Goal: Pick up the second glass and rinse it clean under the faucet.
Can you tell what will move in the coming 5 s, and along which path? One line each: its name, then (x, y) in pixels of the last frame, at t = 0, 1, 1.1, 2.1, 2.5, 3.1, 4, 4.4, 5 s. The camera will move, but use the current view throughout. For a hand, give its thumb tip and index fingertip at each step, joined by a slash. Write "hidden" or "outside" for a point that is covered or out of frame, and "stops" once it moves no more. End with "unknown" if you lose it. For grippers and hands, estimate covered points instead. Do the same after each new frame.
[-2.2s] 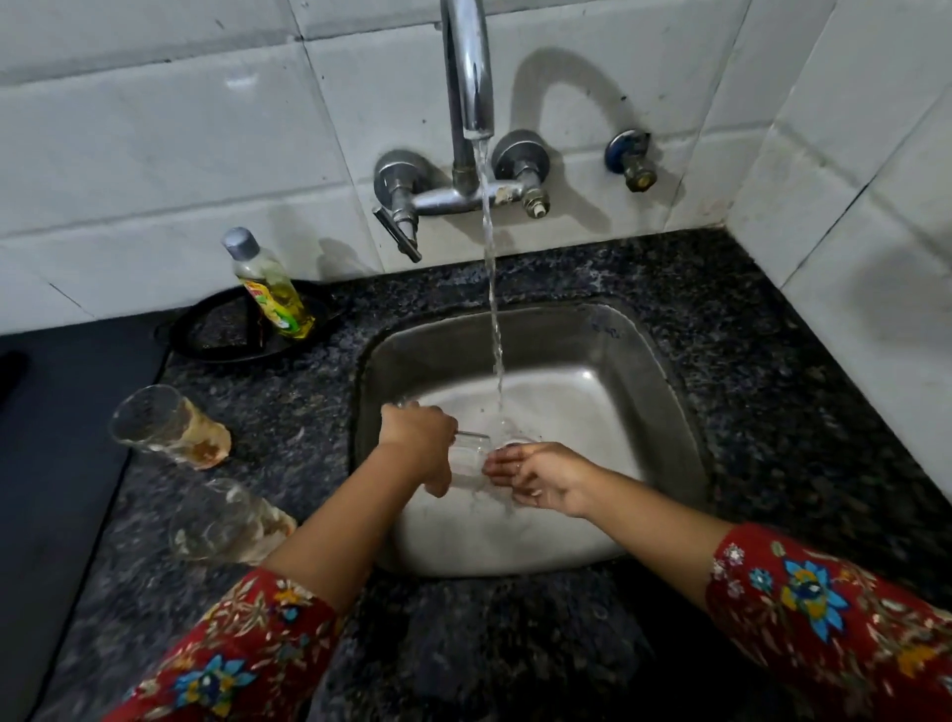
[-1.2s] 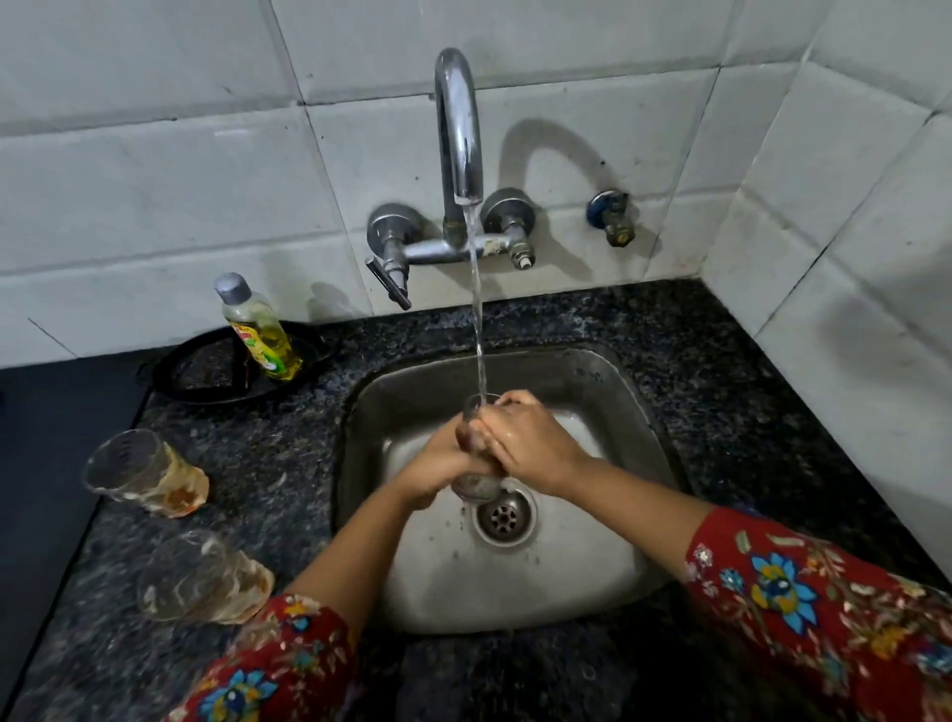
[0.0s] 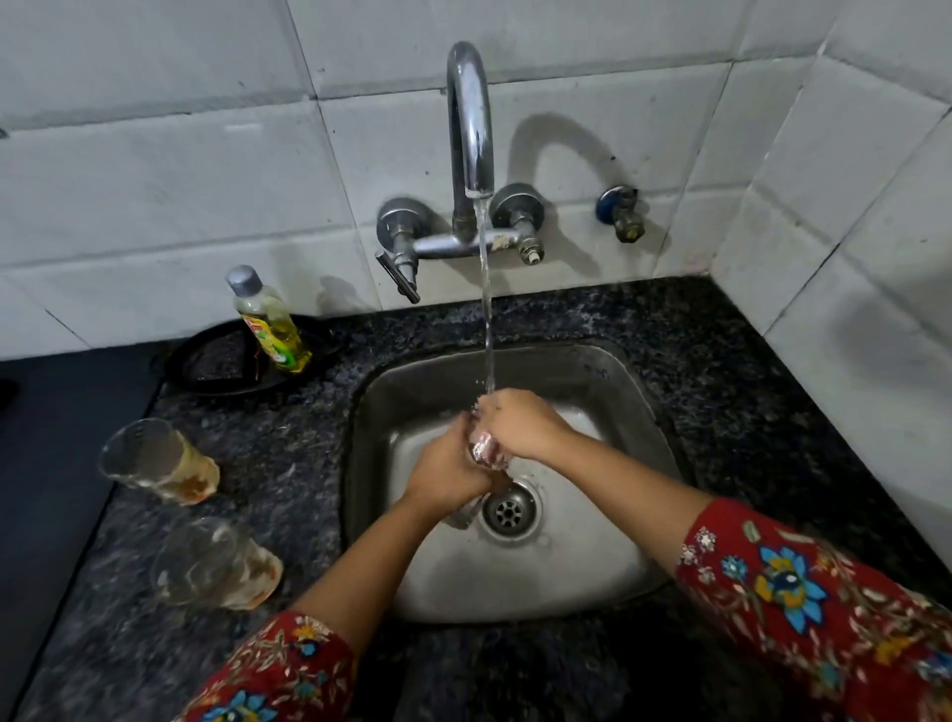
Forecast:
short clear drinking glass: (482, 454) (481, 395) (476, 393) (508, 428) (478, 408) (477, 426) (479, 453) (467, 416) (491, 428)
left hand: (507, 481)/(485, 432) (513, 383)/(466, 388) (509, 384)/(482, 383) (525, 404)/(540, 383) (504, 437)/(504, 377) (481, 467)/(501, 409) (487, 424)/(484, 433) (455, 383)/(490, 403) (447, 337)/(402, 313)
right hand: (476, 406)/(475, 426) (493, 456)/(517, 399) (479, 452)/(504, 407) (492, 467)/(477, 453) (520, 421)/(490, 376) (505, 424)/(488, 426) (485, 418)/(476, 398) (472, 451)/(479, 403) (464, 464)/(482, 404)

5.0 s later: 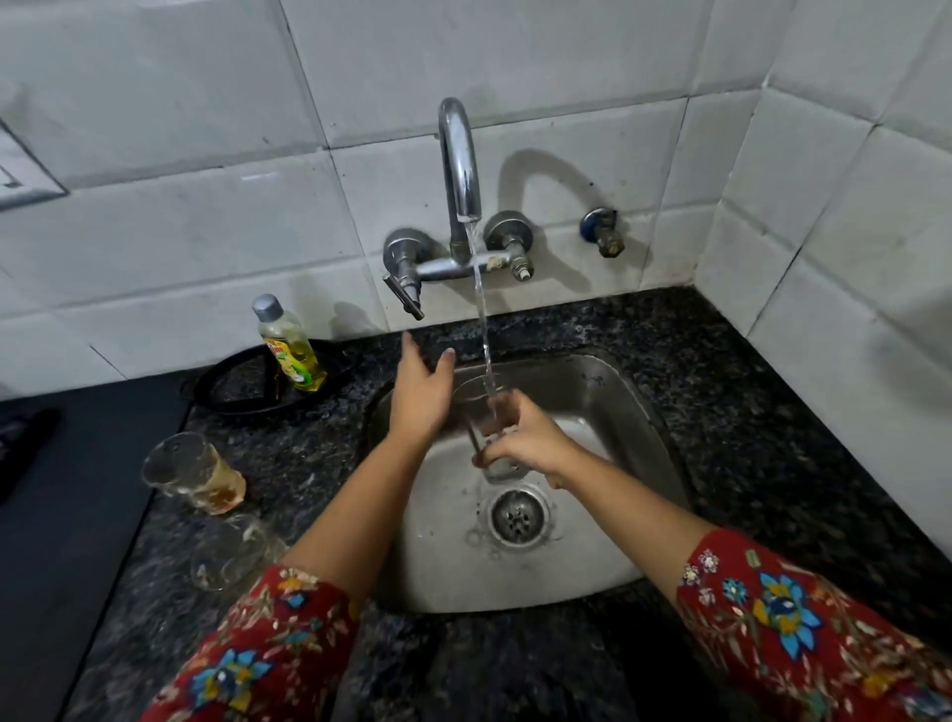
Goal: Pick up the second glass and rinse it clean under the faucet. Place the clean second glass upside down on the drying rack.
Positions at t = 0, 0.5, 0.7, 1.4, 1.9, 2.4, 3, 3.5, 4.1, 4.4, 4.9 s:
short clear drinking glass: (492, 427) (500, 416) (501, 422) (517, 411) (532, 403) (355, 374) outside outside outside outside outside
left hand: (448, 346)/(408, 329) (449, 323)/(402, 268) (453, 351)/(419, 325) (486, 416)/(494, 418) (476, 409)/(472, 396) (238, 380)/(245, 359) outside outside outside outside outside
right hand: (468, 460)/(484, 407) (484, 455)/(499, 396) (496, 464)/(508, 402) (496, 435)/(522, 355) (513, 424)/(539, 355) (363, 346)/(359, 356) outside outside outside outside outside

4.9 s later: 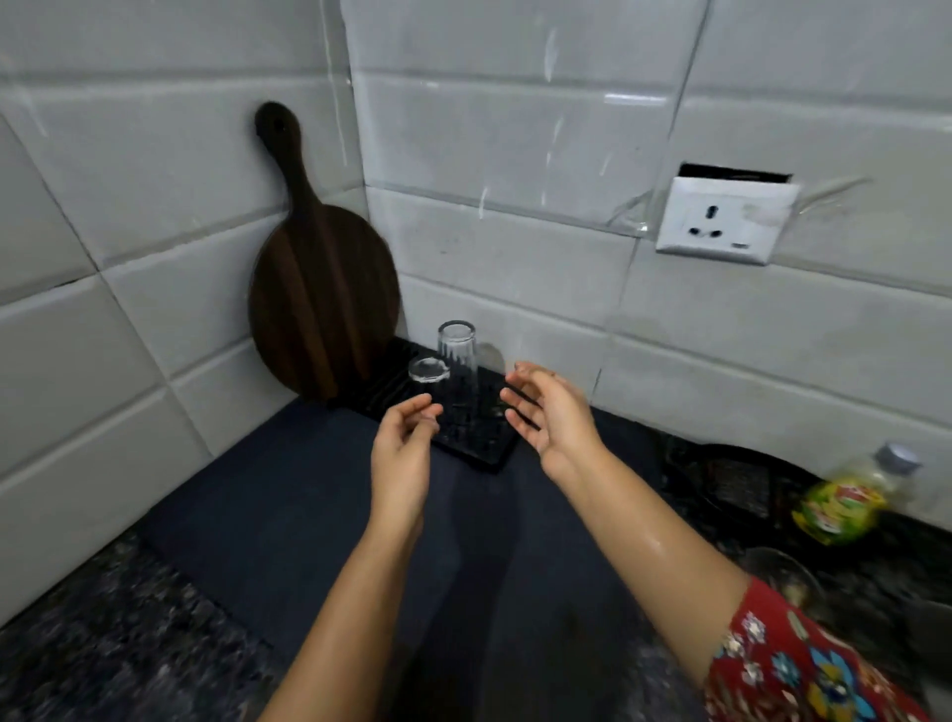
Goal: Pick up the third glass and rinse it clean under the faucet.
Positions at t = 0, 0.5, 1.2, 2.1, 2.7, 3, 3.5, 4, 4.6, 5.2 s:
left hand: (428, 414)/(433, 395) (790, 582)/(792, 555) outside outside outside outside outside outside outside outside
right hand: (519, 373)/(515, 367) (950, 561)/(937, 562) outside outside outside outside outside outside outside outside

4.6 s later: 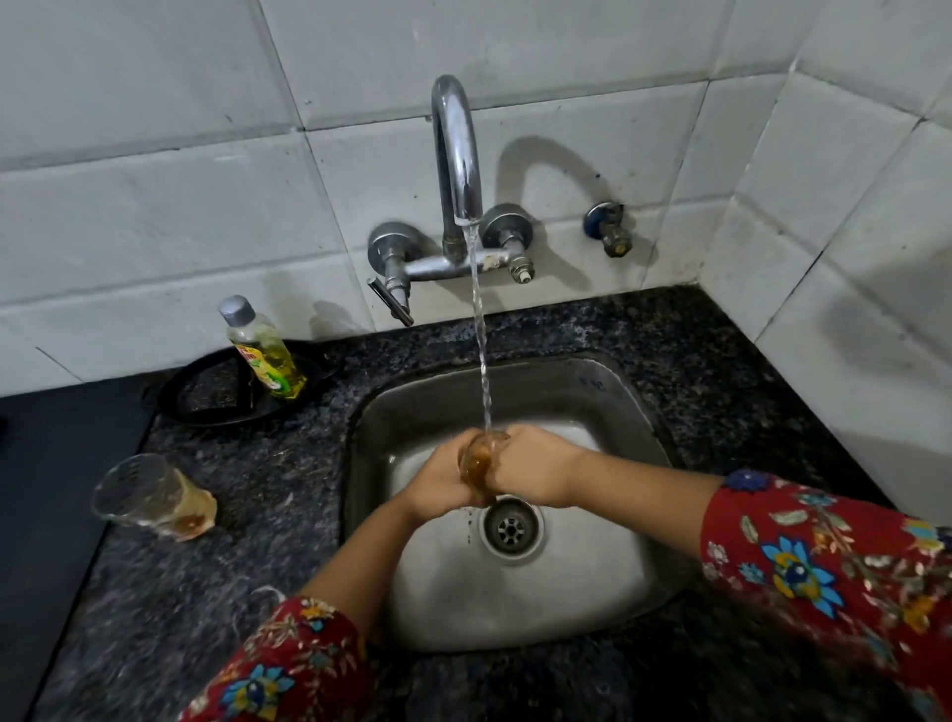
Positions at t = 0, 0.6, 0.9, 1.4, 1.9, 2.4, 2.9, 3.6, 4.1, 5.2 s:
dot-patterned drinking glass: (480, 462) (491, 473) (460, 504) (477, 463) (486, 456) (473, 478) (476, 477) (480, 440) (480, 431) (476, 455)
left hand: (489, 503)/(492, 443) (486, 516)/(481, 470) (433, 514)/(444, 469) (486, 508)/(496, 452) (501, 501)/(503, 449) (462, 509)/(459, 465) (491, 514)/(503, 476) (502, 457)/(498, 442) (502, 462)/(493, 429) (506, 458)/(473, 408)
right hand: (503, 472)/(493, 470) (499, 517)/(478, 512) (483, 532)/(454, 498) (497, 471)/(490, 471) (506, 482)/(500, 485) (490, 522)/(453, 494) (505, 476)/(501, 476) (477, 415)/(481, 428) (477, 413)/(479, 428) (475, 404)/(479, 423)

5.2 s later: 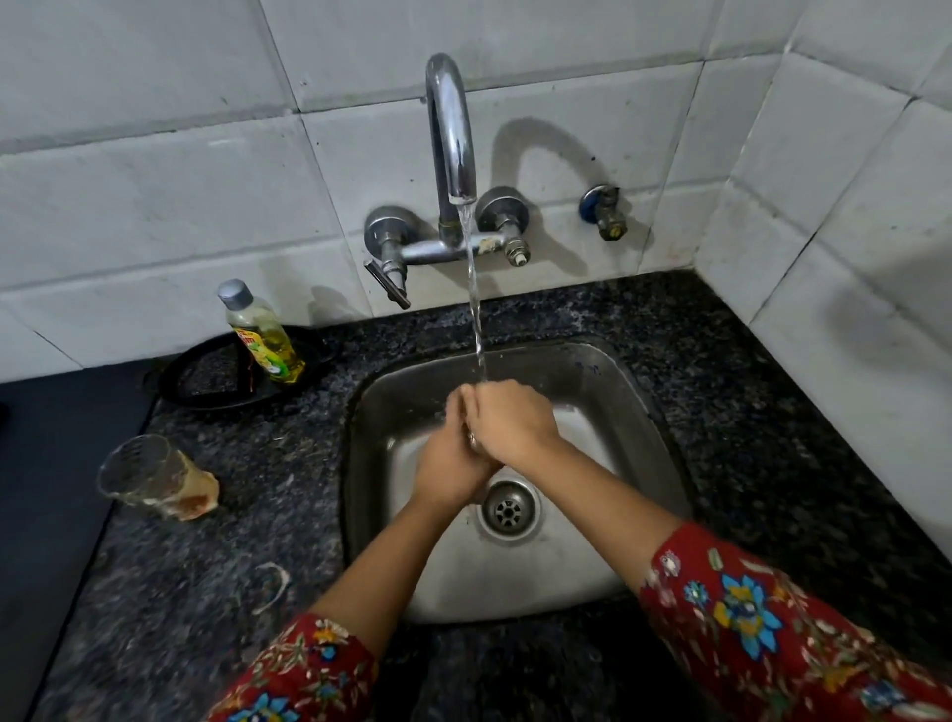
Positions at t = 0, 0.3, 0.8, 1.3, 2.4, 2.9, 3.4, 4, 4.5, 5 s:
dot-patterned drinking glass: (473, 435) (474, 450) (465, 425) (481, 433) (494, 425) (469, 424) (471, 430) (486, 424) (514, 442) (529, 410)
left hand: (502, 438)/(470, 389) (475, 408)/(507, 429) (443, 398)/(493, 408) (491, 407)/(506, 414) (510, 407)/(508, 410) (490, 458)/(490, 400) (480, 469)/(496, 406) (509, 442)/(494, 404) (439, 355)/(377, 296) (441, 340)/(387, 259)
right hand: (471, 385)/(476, 404) (481, 434)/(470, 401) (471, 454)/(473, 385) (473, 485)/(466, 469) (493, 481)/(513, 444) (510, 419)/(480, 366) (493, 428)/(472, 429) (502, 407)/(477, 375) (485, 453)/(512, 399) (505, 431)/(518, 367)

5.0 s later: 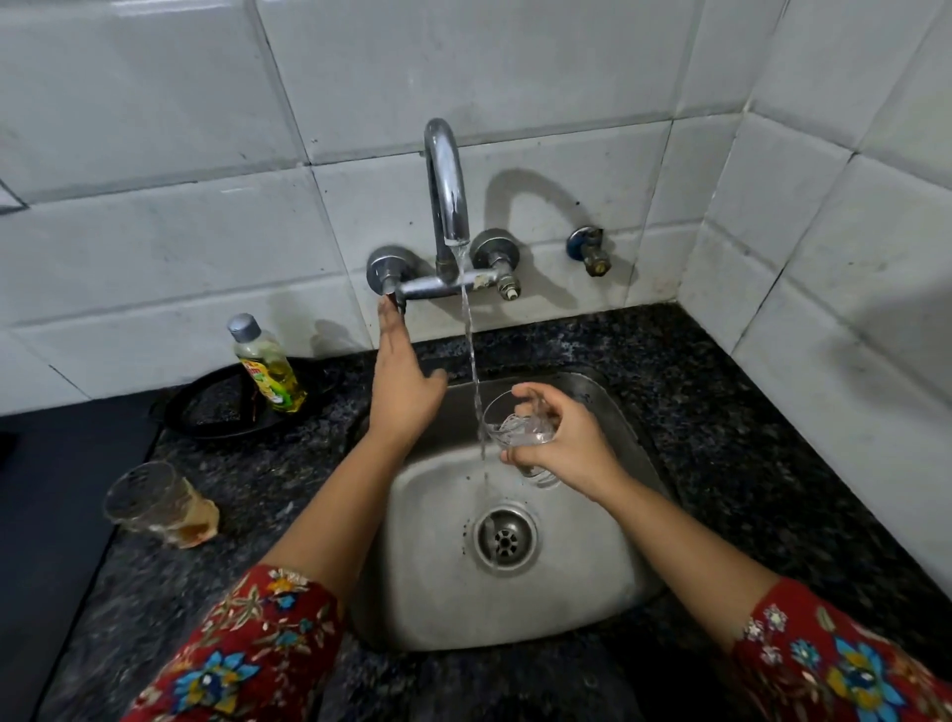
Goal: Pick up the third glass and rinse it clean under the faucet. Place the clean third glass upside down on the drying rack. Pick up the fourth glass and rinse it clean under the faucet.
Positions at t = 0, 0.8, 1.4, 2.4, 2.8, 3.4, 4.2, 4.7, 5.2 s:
dot-patterned drinking glass: (521, 435) (534, 517) (355, 478) outside stops
flared tea-stained glass: (162, 505) (162, 505) (162, 505) (162, 505) (162, 505) (162, 505) (162, 505) (179, 500) (246, 478)
left hand: (437, 369)/(388, 294) (474, 523)/(464, 492) (258, 522)/(249, 484) outside outside outside outside (172, 545)/(152, 469) (261, 509)/(227, 458)
right hand: (499, 455)/(510, 393) (515, 491)/(503, 549) (328, 464)/(334, 464) outside outside outside outside (159, 458)/(137, 458) (287, 529)/(284, 474)

